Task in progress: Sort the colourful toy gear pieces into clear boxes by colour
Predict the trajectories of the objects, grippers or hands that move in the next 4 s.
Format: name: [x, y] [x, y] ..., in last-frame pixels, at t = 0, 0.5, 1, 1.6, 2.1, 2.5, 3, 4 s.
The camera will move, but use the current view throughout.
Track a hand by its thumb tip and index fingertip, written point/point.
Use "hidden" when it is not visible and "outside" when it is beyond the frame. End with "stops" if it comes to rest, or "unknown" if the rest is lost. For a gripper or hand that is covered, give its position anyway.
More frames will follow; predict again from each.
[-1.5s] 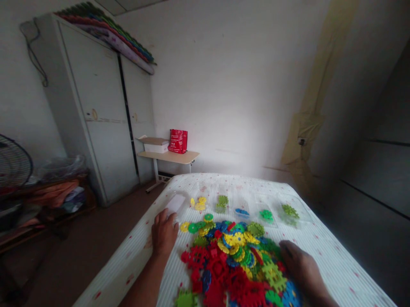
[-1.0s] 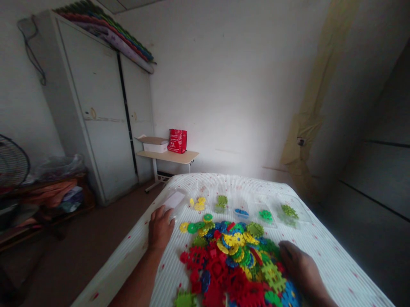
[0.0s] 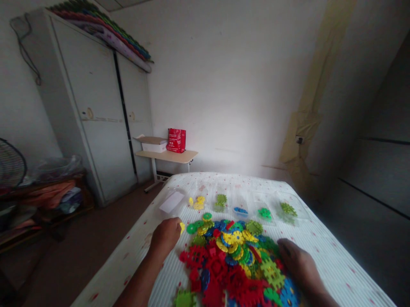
small yellow gear: [181, 227] [195, 202] hidden hidden hidden hidden hidden hidden
left hand: [177, 226]/[182, 228] [188, 206]/[192, 202] [189, 240]/[205, 226] [189, 240]/[201, 229] [191, 240]/[200, 229] [193, 240]/[203, 227] [192, 242]/[199, 238] [191, 235]/[202, 224]

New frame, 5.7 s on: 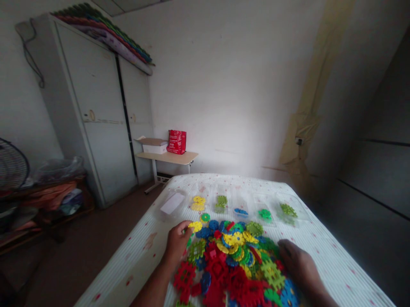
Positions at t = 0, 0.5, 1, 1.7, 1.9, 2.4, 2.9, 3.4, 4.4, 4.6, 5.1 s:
yellow gear: [195, 226] [195, 195] [199, 200] hidden hidden hidden hidden hidden hidden hidden hidden
green gear: hidden hidden hidden [270, 244] [270, 244] [270, 244] [272, 244] [275, 232] [265, 214] [265, 214] hidden
left hand: [192, 228]/[194, 227] [193, 197]/[194, 195] [183, 225]/[186, 222] [177, 236]/[180, 234] [178, 236]/[179, 234] [178, 236]/[179, 235] [179, 236]/[180, 234] [179, 236]/[180, 235] [177, 236]/[181, 234] [177, 236]/[181, 234] [189, 239]/[196, 234]
right hand: [280, 247]/[277, 249] [280, 247]/[277, 248] [280, 247]/[277, 248] [285, 243]/[279, 243] [278, 248]/[276, 243] [285, 250]/[284, 250] [273, 245]/[272, 243] [277, 227]/[277, 224] [295, 243]/[291, 241] stops

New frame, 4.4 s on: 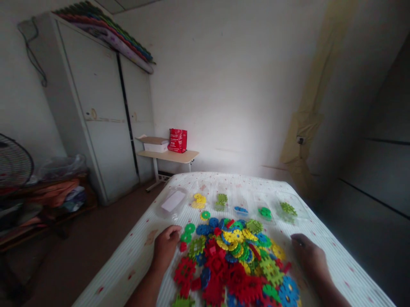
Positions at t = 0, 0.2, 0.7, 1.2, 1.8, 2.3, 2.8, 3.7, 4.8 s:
yellow gear: [229, 237] [229, 237] [229, 237] [229, 237] hidden hidden [229, 240] [226, 236] [198, 195]
left hand: [178, 233]/[181, 231] [178, 232]/[182, 231] [190, 235]/[196, 231] [220, 245]/[225, 251] [228, 237]/[237, 237] [229, 241]/[237, 241] [225, 238]/[234, 237] [220, 240]/[229, 234] [200, 192]/[198, 187]

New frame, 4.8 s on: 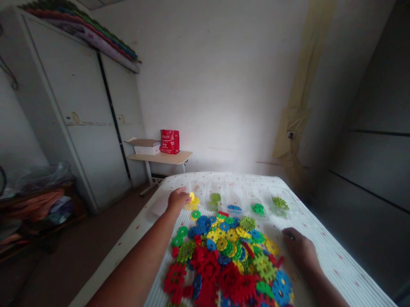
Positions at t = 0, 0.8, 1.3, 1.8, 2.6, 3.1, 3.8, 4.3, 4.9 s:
blue gears: [203, 223] [203, 223] [203, 223] [203, 223] [200, 220] [200, 224] [200, 229] [219, 206] [239, 206]
left hand: [192, 194]/[190, 188] [173, 236]/[176, 235] stops
right hand: [287, 236]/[283, 235] [287, 236]/[282, 235] [285, 235]/[281, 234] [216, 221]/[214, 220] [207, 216]/[202, 213] unknown

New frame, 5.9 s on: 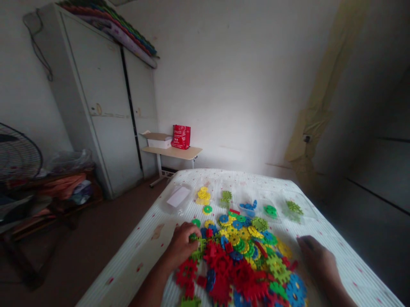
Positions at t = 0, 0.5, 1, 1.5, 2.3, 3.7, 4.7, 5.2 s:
lime green square gear piece: [190, 303] outside outside [205, 249] [228, 196] stops
left hand: [195, 242]/[199, 238] [184, 305]/outside outside [205, 241]/[207, 234] [206, 201]/[204, 198] [183, 227]/[184, 226] stops
right hand: [300, 240]/[299, 244] [299, 240]/[298, 243] [299, 240]/[297, 244] [298, 241]/[296, 243] [297, 240]/[295, 245] [297, 265]/[287, 260] [294, 268]/[288, 266] [294, 267]/[288, 266]

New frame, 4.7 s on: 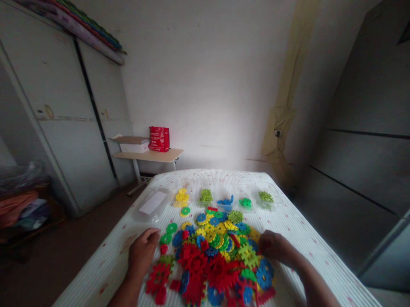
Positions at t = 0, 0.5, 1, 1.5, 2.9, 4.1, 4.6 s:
bunch of lime green gear pieces: [206, 198] [206, 198] [206, 198] [206, 198] [205, 197] [205, 199] [256, 176]
right hand: [266, 252]/[261, 251] [266, 251]/[261, 251] [265, 251]/[261, 250] [265, 251]/[261, 251] [206, 200]/[200, 192] [203, 202]/[199, 195] [253, 178]/[254, 174]

